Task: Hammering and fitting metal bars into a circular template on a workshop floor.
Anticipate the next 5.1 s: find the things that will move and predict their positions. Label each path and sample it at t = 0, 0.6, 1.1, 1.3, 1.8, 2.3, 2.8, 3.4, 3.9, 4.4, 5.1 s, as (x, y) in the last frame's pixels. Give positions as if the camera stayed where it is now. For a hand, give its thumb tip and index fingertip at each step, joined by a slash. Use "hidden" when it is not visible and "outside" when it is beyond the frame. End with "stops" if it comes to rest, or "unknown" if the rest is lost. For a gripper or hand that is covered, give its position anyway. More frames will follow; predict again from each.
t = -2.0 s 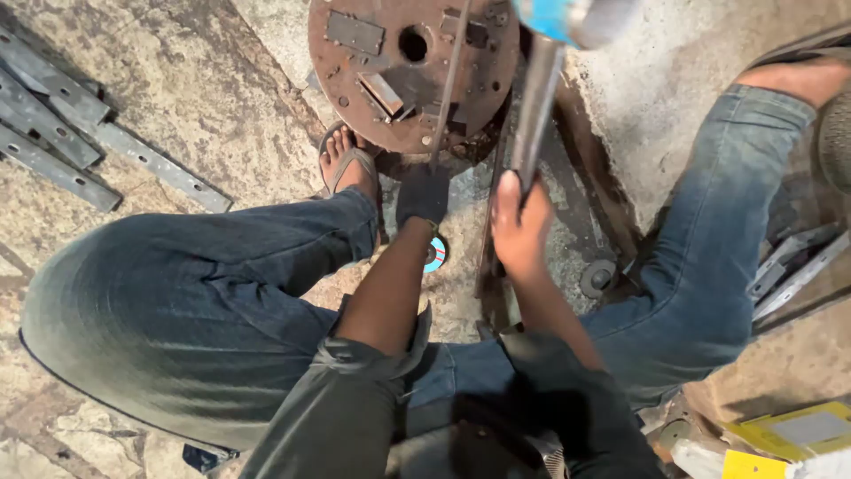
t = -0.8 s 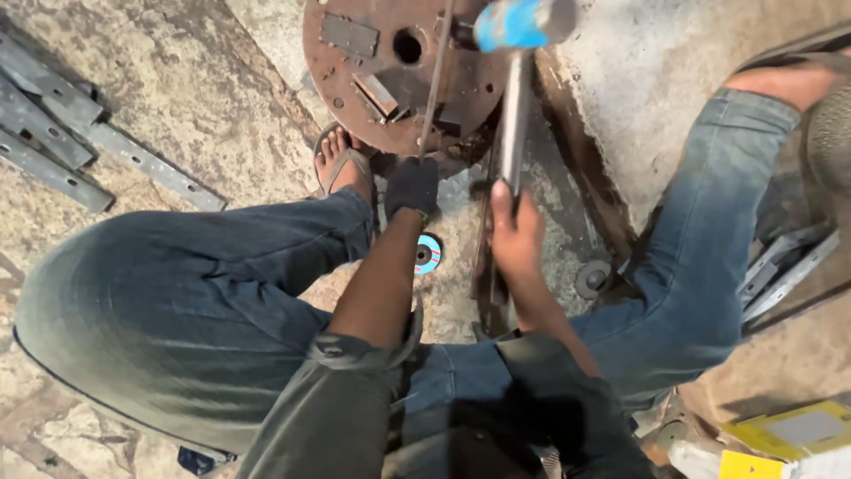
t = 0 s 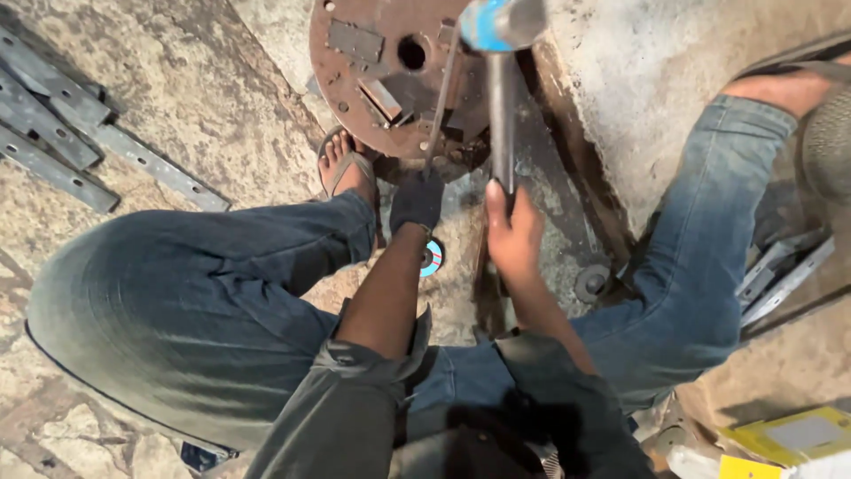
blue-headed hammer: (501, 113) (484, 114) (517, 117) (477, 143) (504, 119) (564, 151) (559, 151) (555, 144) (495, 142) (500, 113) (491, 123)
grey flat metal bar with holes: (444, 90) (426, 101) (449, 98) (474, 91) (433, 77) (466, 86) (461, 91) (445, 96) (450, 118) (449, 108) (447, 83)
left hand: (436, 167)/(432, 180) (429, 181)/(424, 177) (441, 161)/(431, 171) (443, 165)/(435, 166) (431, 149)/(430, 155) (449, 170)/(445, 167) (453, 154)/(451, 158) (438, 171)/(433, 172) (449, 180)/(439, 189) (443, 166)/(437, 181) (443, 145)/(436, 155)
right hand: (491, 189)/(499, 203) (478, 180)/(487, 194) (486, 186)/(499, 189) (471, 205)/(483, 215) (481, 189)/(490, 192) (507, 211)/(506, 218) (503, 212)/(510, 214) (505, 204)/(510, 210) (481, 208)/(485, 217) (490, 169)/(499, 184) (478, 187)/(486, 198)

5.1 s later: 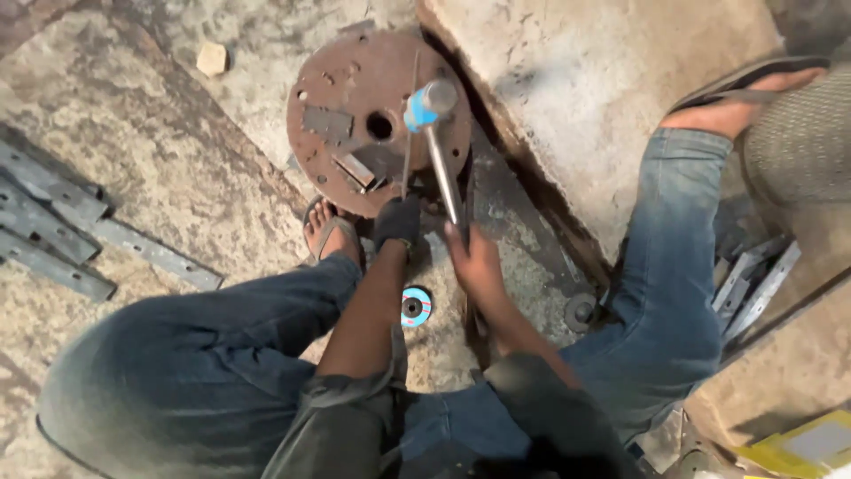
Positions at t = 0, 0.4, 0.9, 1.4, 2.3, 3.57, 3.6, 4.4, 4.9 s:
blue-headed hammer: (441, 173) (481, 167) (535, 175) (627, 196) (637, 215) stops
grey flat metal bar with holes: (408, 140) (410, 146) (406, 168) (450, 176) (573, 199) (557, 186) (558, 189) (561, 226) (561, 222)
long rusty metal bar: (483, 245) (483, 245) (483, 245) (483, 245) (483, 245) (474, 230) (478, 223) (565, 218) (565, 215)
left hand: (413, 194)/(409, 204) (411, 215)/(408, 221) (416, 225)/(407, 236) (446, 239)/(438, 243) (538, 289)/(515, 266) (471, 233)/(466, 228) (474, 225)/(472, 221) (564, 198)/(551, 205) (562, 200)/(552, 207)
right hand: (447, 229)/(458, 237) (466, 222)/(474, 221) (503, 222)/(508, 233) (579, 217)/(598, 226) (546, 219)/(549, 223) (545, 216)/(540, 213) (548, 218)/(540, 211) (562, 236)/(548, 238) (566, 234)/(547, 233)

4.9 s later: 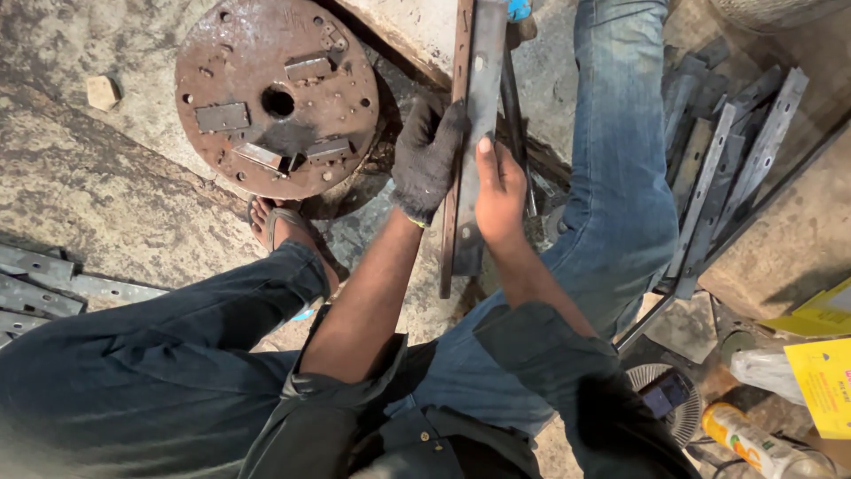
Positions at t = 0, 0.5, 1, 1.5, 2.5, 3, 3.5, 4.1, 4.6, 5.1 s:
grey flat metal bar with holes: (479, 133) (479, 133) (478, 132) (475, 133) (477, 132) (475, 133) (473, 133) (509, 115) (485, 137) (482, 151)
long rusty metal bar: (456, 126) (456, 129) (454, 129) (452, 130) (453, 129) (451, 129) (451, 132) (445, 121) (449, 104) (456, 135)
right hand: (485, 145)/(473, 150) (484, 142)/(474, 155) (483, 143)/(474, 155) (481, 143)/(467, 148) (482, 143)/(471, 145) (478, 143)/(468, 150) (477, 144)/(470, 159) (530, 133)/(503, 130) (487, 145)/(489, 150) (486, 145)/(485, 149)

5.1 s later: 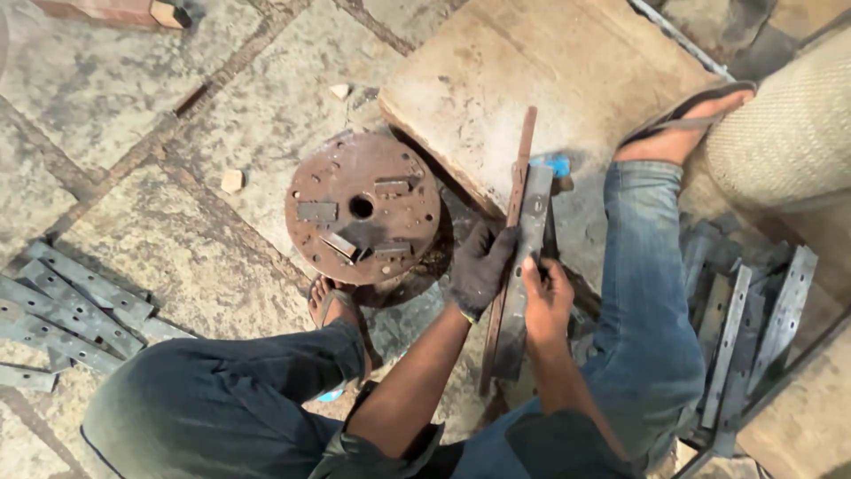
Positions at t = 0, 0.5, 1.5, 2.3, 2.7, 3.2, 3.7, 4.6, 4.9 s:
blue-headed hammer: (551, 226) (551, 226) (551, 226) (551, 226) (551, 226) (551, 226) (551, 226) (535, 224) (465, 255)
grey flat metal bar with holes: (524, 269) (524, 259) (525, 256) (525, 258) (518, 267) (480, 278) (408, 212) (398, 204) (391, 201)
long rusty metal bar: (509, 250) (511, 238) (511, 243) (509, 248) (493, 248) (447, 294) (431, 287) stops
left hand: (511, 232)/(507, 241) (504, 231)/(511, 235) (508, 231)/(509, 244) (507, 231)/(509, 242) (492, 247)/(490, 248) (442, 280)/(441, 291) (424, 261)/(418, 268) (405, 251)/(404, 258) (401, 250)/(401, 257)
right hand: (528, 264)/(526, 268) (526, 260)/(524, 268) (529, 260)/(526, 264) (528, 262)/(526, 268) (520, 266)/(520, 270) (483, 272)/(495, 271) (421, 219)/(431, 211) (528, 259)/(544, 261) (463, 300)/(469, 314)

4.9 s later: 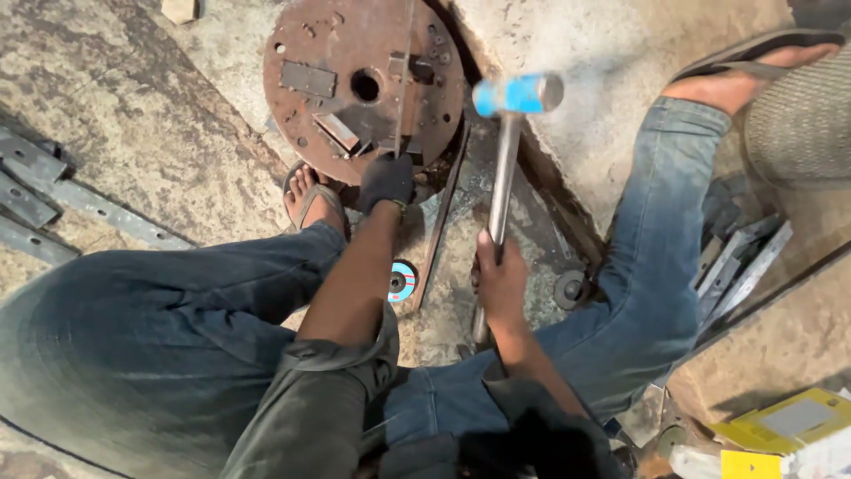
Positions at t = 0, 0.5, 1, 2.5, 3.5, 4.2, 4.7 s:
blue-headed hammer: (503, 186) (433, 134) (487, 114) (436, 140) (450, 147) (421, 149) (425, 108)
grey flat metal bar with holes: (403, 87) (397, 106) (400, 102) (406, 133) (386, 73) (385, 95) (390, 101)
left hand: (405, 154)/(402, 161) (400, 161)/(394, 171) (401, 171)/(396, 181) (409, 193)/(404, 196) (395, 146)/(394, 158) (394, 181)/(393, 181) (392, 171)/(390, 185)
right hand: (482, 235)/(482, 251) (439, 195)/(457, 196) (461, 179)/(475, 178) (444, 200)/(463, 194) (441, 205)/(456, 217) (429, 216)/(447, 218) (431, 177)/(448, 174)

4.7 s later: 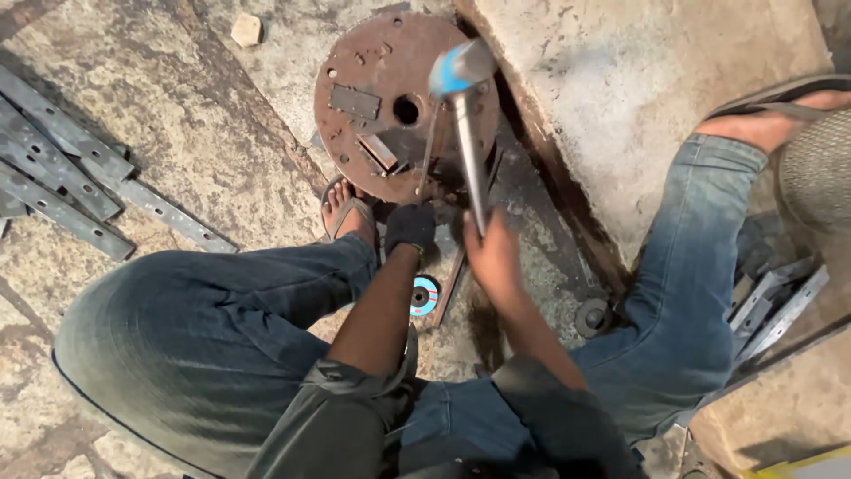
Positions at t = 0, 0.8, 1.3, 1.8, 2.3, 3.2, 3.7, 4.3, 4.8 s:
blue-headed hammer: (469, 153) (468, 171) (492, 170) (502, 169) (470, 168) (461, 174) (482, 189) (626, 197) (626, 217)
grey flat metal bar with holes: (431, 140) (446, 131) (442, 130) (440, 125) (430, 129) (434, 142) (446, 124) (442, 135) (504, 208)
left hand: (426, 205)/(422, 218) (437, 192)/(433, 196) (437, 203)/(431, 215) (445, 196)/(431, 201) (448, 213)/(429, 205) (439, 199)/(430, 209) (440, 183)/(437, 194) (440, 200)/(437, 201) (503, 244)/(496, 247)
right hand: (468, 217)/(484, 216) (473, 235)/(490, 231) (476, 231)/(500, 235) (479, 234)/(498, 245) (461, 232)/(482, 226) (455, 243)/(473, 253) (476, 250)/(489, 254) (594, 231)/(617, 233) (540, 226)/(554, 224)

